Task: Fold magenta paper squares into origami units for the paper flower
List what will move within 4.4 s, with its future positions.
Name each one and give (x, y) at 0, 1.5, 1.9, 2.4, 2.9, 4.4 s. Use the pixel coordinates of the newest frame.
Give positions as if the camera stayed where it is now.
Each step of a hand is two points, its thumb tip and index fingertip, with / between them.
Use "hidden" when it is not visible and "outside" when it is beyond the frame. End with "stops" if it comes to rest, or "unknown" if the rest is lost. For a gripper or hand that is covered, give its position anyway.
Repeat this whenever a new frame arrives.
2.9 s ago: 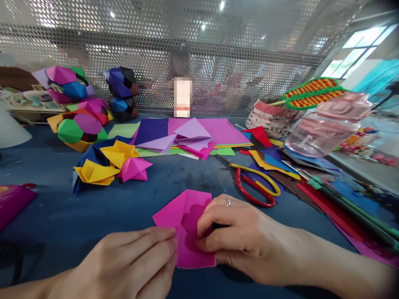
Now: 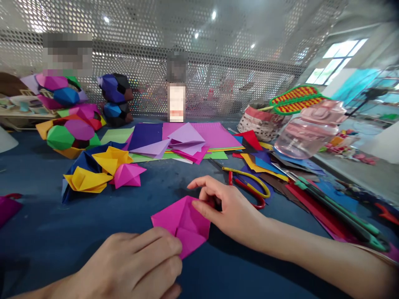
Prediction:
magenta origami unit: (183, 226) (181, 231) (177, 229) (177, 224) (180, 225) (175, 197)
left hand: (177, 267)/(180, 269) (170, 280)/(186, 280) (167, 274)/(186, 279) (175, 267)/(194, 266) (174, 280)/(188, 273) (178, 177)/(179, 176)
right hand: (195, 204)/(188, 191) (194, 248)/(200, 250) (184, 230)/(198, 238) (183, 233)/(197, 235) (181, 238)/(193, 218) (171, 174)/(174, 168)

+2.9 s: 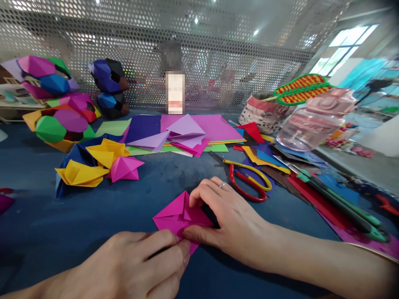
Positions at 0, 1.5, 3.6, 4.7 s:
magenta origami unit: (180, 219) (175, 191) (170, 166) (167, 179)
left hand: (174, 275)/(189, 266) (178, 170)/(179, 170) (166, 168)/(170, 167) unknown
right hand: (181, 231)/(194, 211) (170, 167)/(173, 161) (175, 169)/(175, 158) (167, 188)/(169, 188)

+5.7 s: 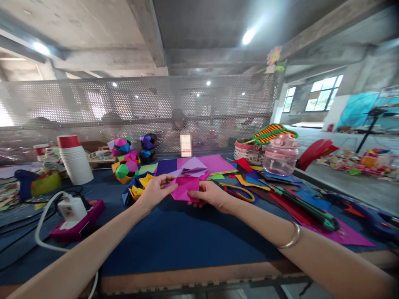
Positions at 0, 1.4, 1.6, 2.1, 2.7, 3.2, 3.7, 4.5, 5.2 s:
magenta origami unit: (185, 189) (187, 180) (187, 180) (189, 181) (189, 185) (186, 190) (190, 192) (184, 187) (182, 186)

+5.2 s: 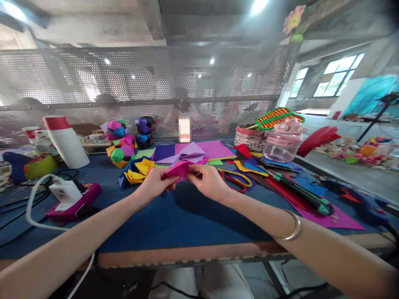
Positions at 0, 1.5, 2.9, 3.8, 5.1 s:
magenta origami unit: (178, 170) (170, 177) (178, 182) (184, 176) (184, 175)
left hand: (180, 177)/(180, 177) (178, 172)/(179, 173) (184, 179)/(182, 174) (182, 184)/(177, 181) (177, 184)/(173, 181)
right hand: (187, 175)/(179, 172) (182, 184)/(175, 187) (183, 183)/(176, 183) (185, 177)/(184, 185) (188, 178)/(184, 179)

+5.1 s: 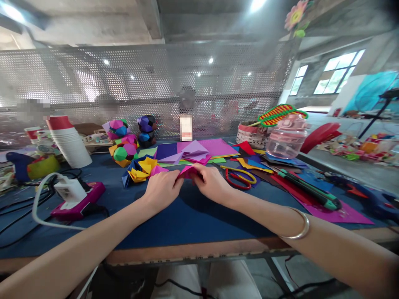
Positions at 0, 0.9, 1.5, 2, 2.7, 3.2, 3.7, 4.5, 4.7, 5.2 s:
magenta origami unit: (188, 172) (190, 167) (189, 167) (151, 155) (141, 169) (141, 169) (141, 169) (141, 169) (141, 169) hidden
magenta folded paper square: (199, 160) (199, 160) (199, 160) (199, 160) (193, 161) (185, 154) (181, 154) (172, 165) (169, 168) (158, 158)
left hand: (181, 182)/(177, 179) (180, 177)/(175, 176) (181, 175)/(176, 175) (149, 152)/(144, 154) (183, 179)/(175, 179) (177, 172)/(169, 174) (177, 164)/(171, 167) (179, 160)/(176, 151) (181, 163)/(180, 156) (157, 146)/(159, 148)
right hand: (193, 175)/(188, 176) (188, 173)/(189, 168) (186, 172)/(188, 171) (196, 166)/(192, 162) (201, 165)/(201, 158) (196, 155)/(198, 150) (191, 161)/(193, 157) (188, 172)/(190, 174) (189, 168)/(190, 173) (181, 178)/(182, 172)

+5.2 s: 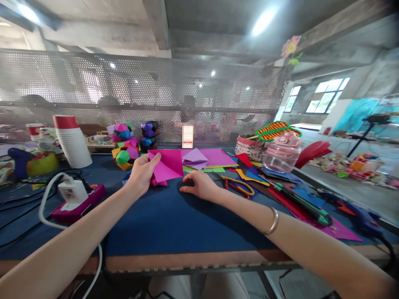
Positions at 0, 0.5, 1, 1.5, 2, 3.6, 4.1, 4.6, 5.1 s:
magenta folded paper square: (166, 165) (163, 163) (161, 161) (160, 160) (161, 163) (160, 163) (164, 166) (174, 189) (190, 200)
left hand: (162, 152)/(163, 154) (159, 149)/(161, 151) (155, 148)/(157, 149) (156, 147)/(157, 148) (158, 150)/(159, 151) (157, 149)/(159, 150) (162, 153)/(163, 154) (175, 166)/(177, 167) (193, 209)/(198, 207)
right hand: (182, 185)/(183, 179) (178, 178)/(178, 173) (171, 196)/(170, 195) (175, 186)/(176, 181) (174, 200)/(164, 199) (174, 206)/(170, 210) (156, 234)/(150, 246) (189, 204)/(183, 198) (198, 211)/(201, 217)

